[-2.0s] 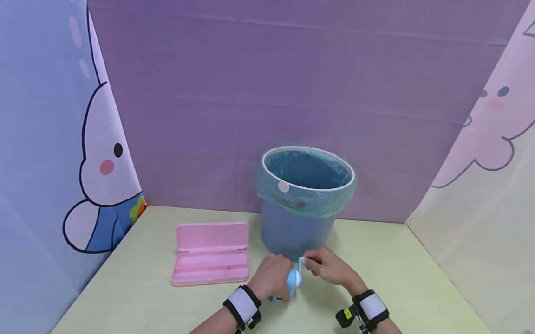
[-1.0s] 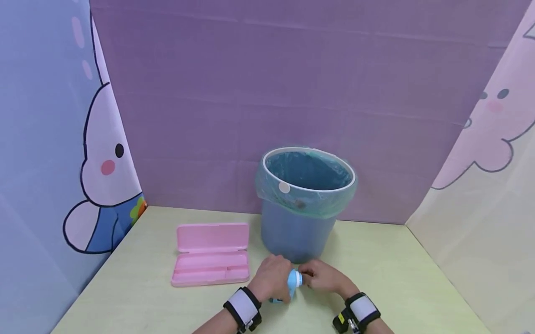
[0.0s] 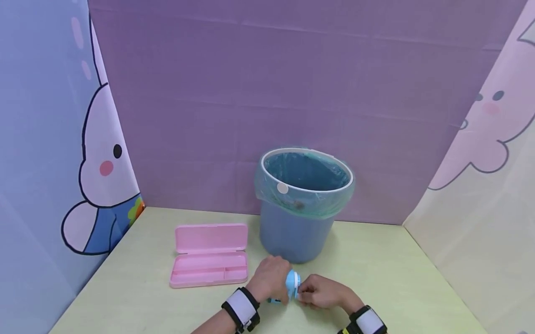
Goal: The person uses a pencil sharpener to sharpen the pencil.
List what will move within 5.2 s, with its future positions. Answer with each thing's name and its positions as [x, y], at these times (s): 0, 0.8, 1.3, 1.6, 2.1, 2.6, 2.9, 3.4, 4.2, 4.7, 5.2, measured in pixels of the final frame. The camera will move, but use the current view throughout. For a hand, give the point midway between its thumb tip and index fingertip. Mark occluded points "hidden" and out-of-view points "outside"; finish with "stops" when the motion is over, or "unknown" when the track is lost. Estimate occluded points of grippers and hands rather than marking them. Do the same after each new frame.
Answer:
right hand: [298, 293] [301, 299] [302, 294] [303, 290] [301, 270] [298, 262] [297, 261] [295, 266] [296, 292] [297, 296] [300, 299]

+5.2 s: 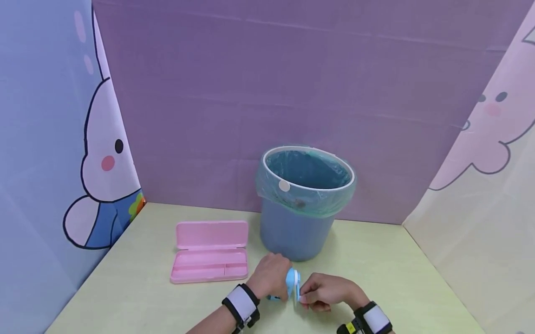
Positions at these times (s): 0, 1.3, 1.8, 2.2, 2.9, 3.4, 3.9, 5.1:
right hand: [300, 297] [303, 273] [299, 262] [297, 259] [295, 273] [295, 287] [296, 292] [302, 291]

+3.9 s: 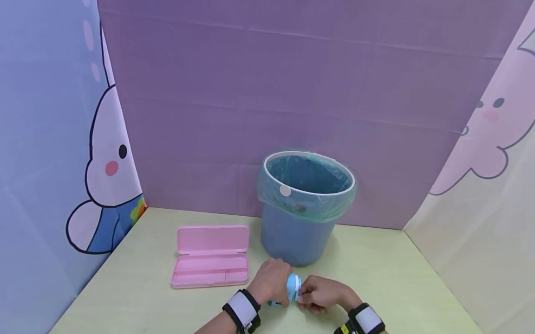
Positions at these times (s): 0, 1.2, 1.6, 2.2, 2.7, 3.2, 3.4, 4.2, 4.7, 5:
right hand: [297, 297] [304, 296] [304, 291] [304, 274] [300, 266] [298, 264] [298, 265] [297, 263] [296, 273] [296, 285]

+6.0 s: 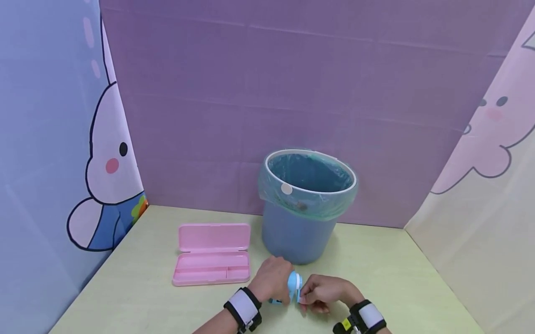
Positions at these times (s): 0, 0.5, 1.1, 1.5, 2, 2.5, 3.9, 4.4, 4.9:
left hand: [284, 285] [284, 285] [285, 285] [285, 285] [285, 285] [284, 285] [291, 281] [268, 271] [262, 274]
right hand: [299, 298] [304, 298] [306, 279] [304, 267] [298, 263] [298, 285] [299, 280] [287, 265] [270, 276]

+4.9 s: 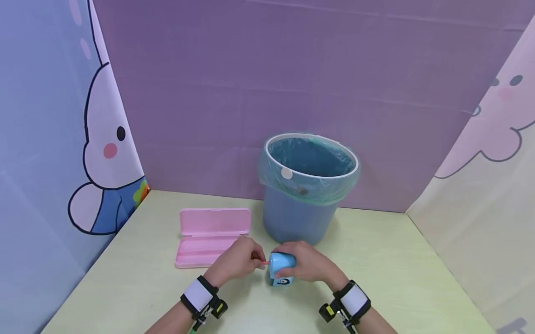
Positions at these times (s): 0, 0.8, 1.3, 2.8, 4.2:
short red pencil: [262, 263] [262, 263] [262, 264] hidden [210, 239]

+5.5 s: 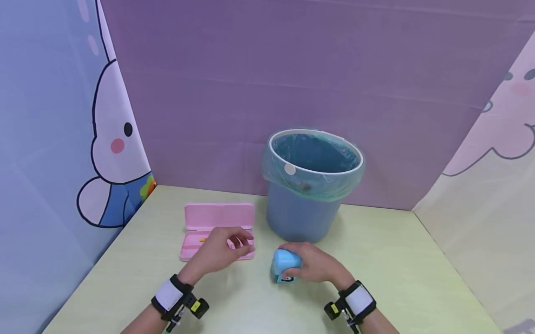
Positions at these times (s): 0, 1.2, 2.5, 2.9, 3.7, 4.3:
blue hand-crank pencil sharpener: [287, 265] [298, 261] [291, 263] [291, 262] [300, 271] [304, 273]
clear plastic shavings drawer: hidden [282, 265] [272, 266] [268, 264] [256, 168] [286, 139]
left hand: [251, 241] [282, 264] [271, 264] [265, 260] [251, 170] [280, 139]
right hand: [276, 258] [291, 254] [283, 255] [282, 254] [291, 261] [295, 261]

